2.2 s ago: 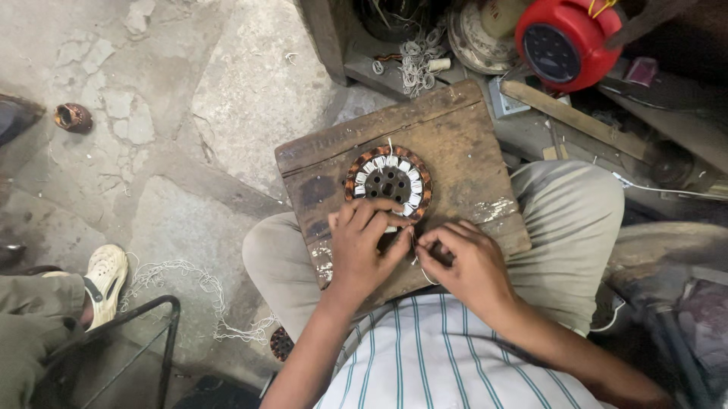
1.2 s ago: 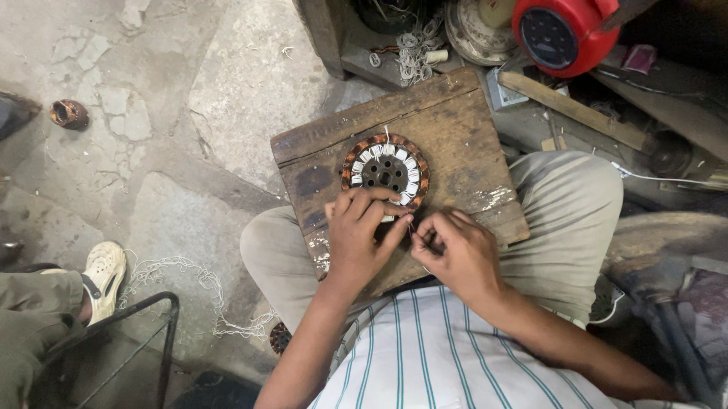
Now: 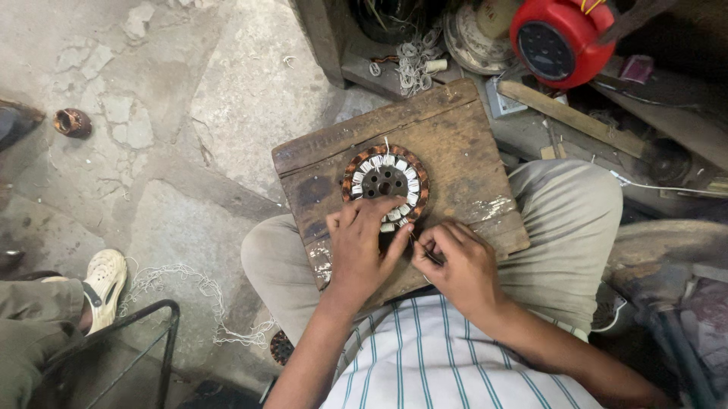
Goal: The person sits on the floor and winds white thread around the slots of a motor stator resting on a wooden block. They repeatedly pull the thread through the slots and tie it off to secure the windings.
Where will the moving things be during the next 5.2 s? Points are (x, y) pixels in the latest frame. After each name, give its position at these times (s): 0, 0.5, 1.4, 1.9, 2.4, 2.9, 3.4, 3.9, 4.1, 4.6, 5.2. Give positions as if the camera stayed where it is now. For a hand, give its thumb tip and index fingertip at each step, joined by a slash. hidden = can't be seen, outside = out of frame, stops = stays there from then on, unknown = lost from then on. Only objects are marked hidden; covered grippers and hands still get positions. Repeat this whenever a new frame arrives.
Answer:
white lacing thread: (414, 244) (421, 276) (423, 261) (480, 324) (434, 244) (417, 230) (433, 253) stops
left hand: (412, 228)/(401, 202) (407, 230)/(397, 203) (403, 232)/(392, 206) (400, 236)/(401, 229) (440, 272)/(451, 260) (445, 291)/(449, 277) (405, 228)/(402, 217) (412, 235)/(405, 229) stops
right hand: (416, 247)/(428, 241) (409, 244)/(419, 239) (416, 188)/(417, 181) (699, 367)/(680, 364) (490, 242)/(481, 239) (427, 242)/(427, 227) (454, 246)/(433, 227) (448, 231)/(451, 222) (439, 233)/(438, 221) (436, 248)/(433, 240) (439, 241)/(440, 231)

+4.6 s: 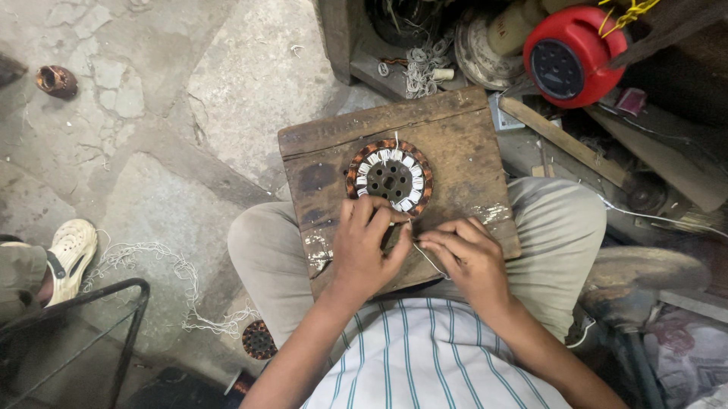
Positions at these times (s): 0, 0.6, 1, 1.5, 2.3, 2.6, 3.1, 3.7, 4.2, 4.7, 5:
white lacing thread: (428, 258) (427, 254) (426, 257) (435, 271) (424, 256) (426, 259) (426, 259) (427, 262) (486, 296) (442, 257) (442, 252)
left hand: (407, 229)/(401, 219) (405, 228)/(402, 218) (411, 227)/(404, 218) (407, 230)/(401, 217) (406, 228)/(403, 215) (408, 228)/(403, 216) (407, 229)/(400, 216) (406, 230)/(400, 218) (416, 244)/(425, 231) (424, 268)/(434, 255) (439, 274)/(436, 256)
right hand: (428, 245)/(426, 235) (431, 238)/(433, 228) (433, 252)/(430, 244) (449, 244)/(450, 234) (423, 236)/(428, 227) (415, 233)/(420, 226) (414, 234)/(410, 198) (445, 182)/(444, 174) (653, 311)/(645, 309) (480, 231)/(477, 223) (449, 229)/(444, 221)

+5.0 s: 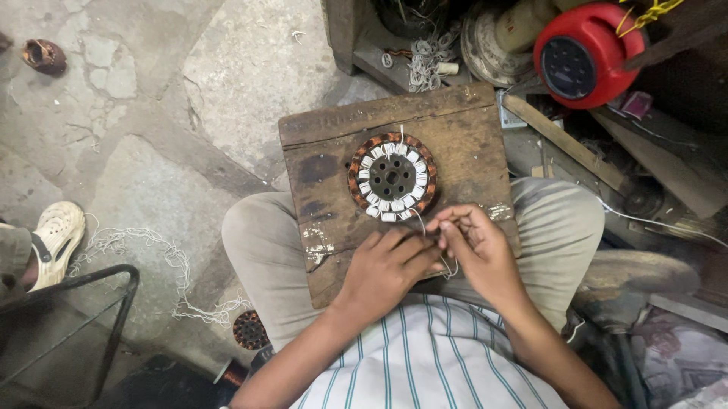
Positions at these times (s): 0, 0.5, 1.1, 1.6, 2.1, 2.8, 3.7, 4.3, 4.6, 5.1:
white lacing thread: (439, 252) (438, 248) (418, 239) (416, 245) (434, 260) (430, 253) (415, 226) stops
left hand: (435, 274)/(433, 256) (398, 225)/(411, 205) (402, 228)/(408, 216) (411, 221)/(405, 214) stops
right hand: (446, 229)/(442, 221) (437, 228)/(434, 216) (422, 243)/(419, 236) (422, 248)/(419, 240) (440, 229)/(442, 219) (429, 241)/(426, 228) (422, 236)/(425, 225) (421, 232)/(427, 224) (418, 228)/(429, 229) (420, 241)/(425, 227)

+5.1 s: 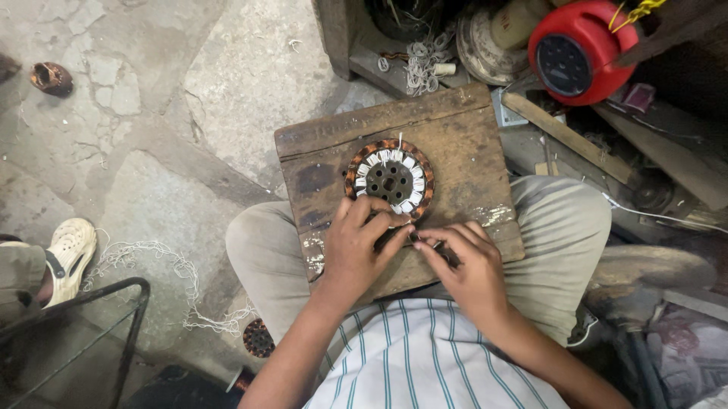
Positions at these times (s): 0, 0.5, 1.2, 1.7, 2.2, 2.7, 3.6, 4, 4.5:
white lacing thread: (413, 236) (416, 239) (415, 243) (417, 249) (418, 248) (418, 247) (420, 258) (424, 260) (418, 248)
right hand: (420, 248)/(425, 234) (423, 252)/(432, 244) (423, 250)/(428, 243) (428, 251)/(429, 235) (417, 250)/(421, 236) (419, 253)/(420, 233) (403, 256)/(413, 224) (407, 254)/(416, 230) (425, 266)/(422, 230)

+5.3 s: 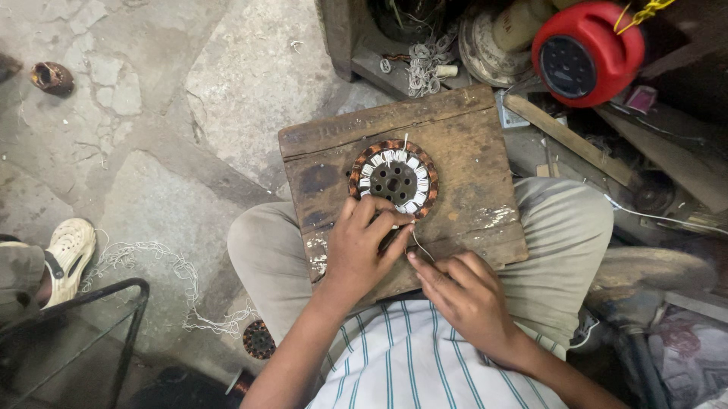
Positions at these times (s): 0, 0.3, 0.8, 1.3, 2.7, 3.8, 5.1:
white lacing thread: (422, 247) (422, 248) (421, 246) (432, 263) (434, 259) (435, 247) (432, 261)
right hand: (423, 279)/(412, 253) (421, 282)/(407, 258) (430, 290)/(400, 257) (452, 276)/(433, 255) (442, 232)/(445, 222) (419, 244)/(427, 235) (419, 215)/(424, 206)

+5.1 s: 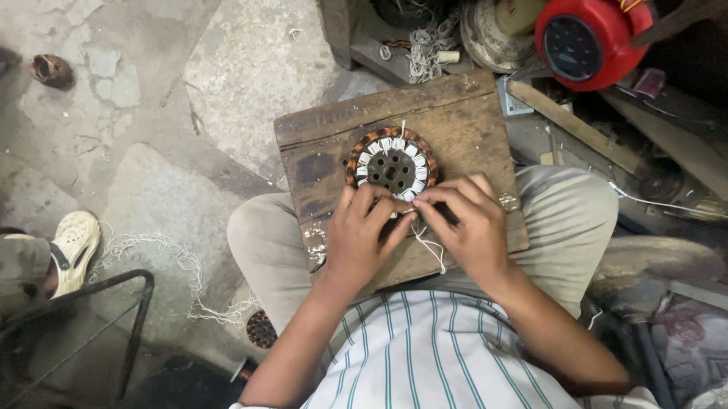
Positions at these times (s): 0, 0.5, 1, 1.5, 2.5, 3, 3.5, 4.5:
white lacing thread: (432, 249) (459, 239) (474, 279) (473, 271) (464, 259) (446, 251) (450, 249) (452, 247)
left hand: (411, 218)/(401, 208) (411, 217)/(397, 209) (414, 218)/(411, 208) (419, 221)/(413, 204) (421, 211)/(408, 204) (419, 216)/(407, 204) (424, 211)/(408, 195) (423, 217)/(416, 200)
right hand: (419, 202)/(424, 193) (537, 182)/(518, 186) (559, 347)/(548, 346) (548, 329)/(540, 331) (533, 302)/(534, 296) (451, 179)/(462, 170) (455, 183)/(459, 176) (441, 211)/(447, 200)

